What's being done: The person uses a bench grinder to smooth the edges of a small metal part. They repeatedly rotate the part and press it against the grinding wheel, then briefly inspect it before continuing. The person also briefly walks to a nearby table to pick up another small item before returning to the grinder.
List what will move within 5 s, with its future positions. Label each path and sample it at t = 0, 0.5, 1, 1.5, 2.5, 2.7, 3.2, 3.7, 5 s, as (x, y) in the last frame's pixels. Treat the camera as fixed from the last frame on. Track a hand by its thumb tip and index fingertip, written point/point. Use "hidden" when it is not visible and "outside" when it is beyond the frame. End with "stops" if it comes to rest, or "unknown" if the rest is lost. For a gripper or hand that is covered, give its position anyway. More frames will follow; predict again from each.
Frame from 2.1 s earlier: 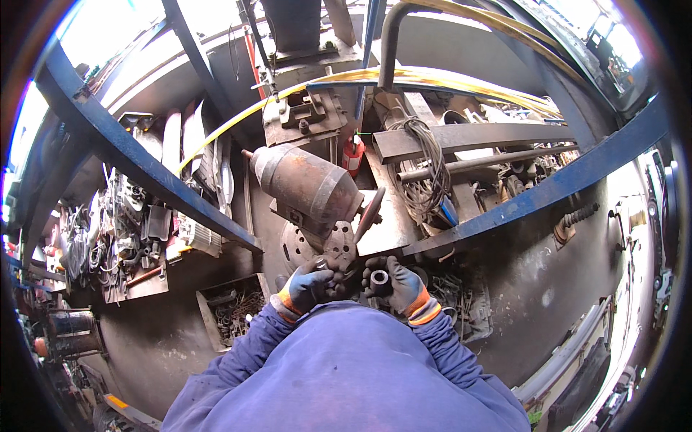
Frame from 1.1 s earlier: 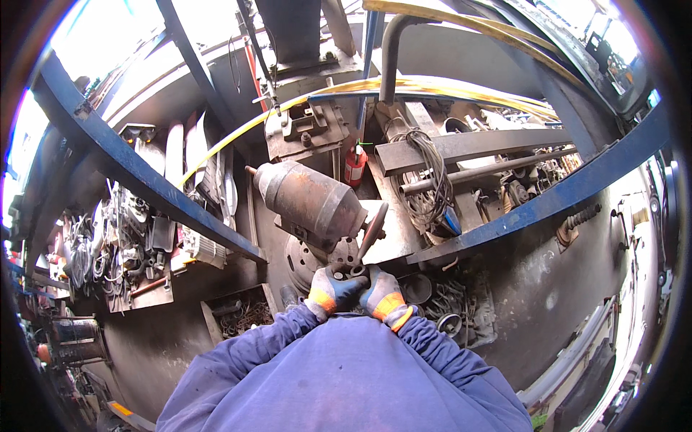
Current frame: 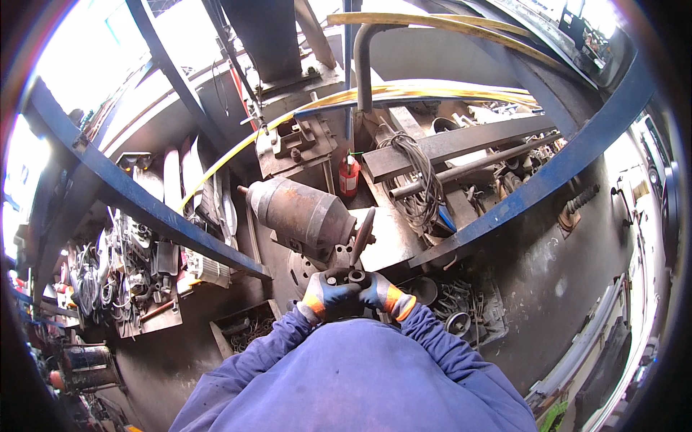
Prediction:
left hand: (358, 285)/(357, 272) (349, 275)/(349, 273) (356, 277)/(358, 271) (354, 285)/(356, 274) (361, 286)/(360, 273) (355, 290)/(355, 277) (351, 269)/(356, 268) (360, 281)/(356, 268) (363, 282)/(359, 269)
right hand: (351, 293)/(343, 280) (347, 281)/(339, 277) (354, 283)/(352, 271) (349, 291)/(347, 279) (357, 289)/(359, 277) (348, 292)/(351, 279) (350, 277)/(350, 277) (353, 279)/(356, 269) (360, 286)/(363, 270)

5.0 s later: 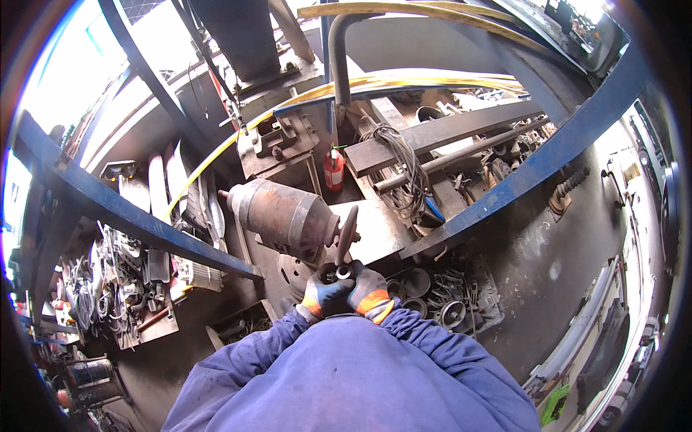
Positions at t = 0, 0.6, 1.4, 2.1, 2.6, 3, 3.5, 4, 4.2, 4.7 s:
short hollow metal bushing: (344, 272) (341, 269) (340, 277) (343, 270) (350, 283) (348, 282) (342, 269) (344, 267) (346, 268) (346, 294)
left hand: (351, 281)/(346, 267) (344, 273)/(345, 266) (347, 289)/(342, 273) (347, 273)/(347, 264) (350, 293)/(345, 274) (346, 293)/(338, 272) (343, 273)/(343, 268) (346, 270)/(347, 265) (347, 275)/(349, 268) (356, 304)/(346, 286)
right hand: (348, 284)/(350, 268) (344, 276)/(346, 268) (346, 294)/(345, 273) (342, 276)/(342, 266) (337, 289)/(344, 276) (335, 290)/(339, 276) (341, 276)/(340, 272) (339, 273)/(342, 269) (341, 276)/(340, 269) (353, 307)/(353, 290)

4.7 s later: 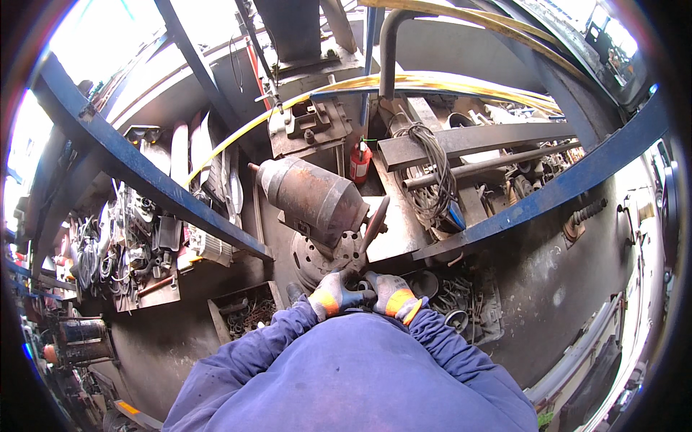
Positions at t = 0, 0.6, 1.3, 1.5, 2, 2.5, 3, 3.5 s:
short hollow metal bushing: (362, 285) (367, 269) (366, 259) (368, 264) (363, 283) (356, 268) (354, 262) (356, 262)
left hand: (372, 296)/(364, 276) (365, 273)/(364, 263) (366, 260)/(365, 258) (368, 270)/(366, 261) (369, 296)/(363, 276) (339, 275)/(356, 278) (347, 263)/(356, 271) (349, 267)/(354, 277)
right hand: (366, 298)/(369, 282) (357, 274)/(359, 266) (359, 260)/(359, 260) (359, 265)/(358, 261) (364, 296)/(373, 279) (344, 277)/(350, 265) (345, 267)/(346, 258) (347, 267)/(351, 261)

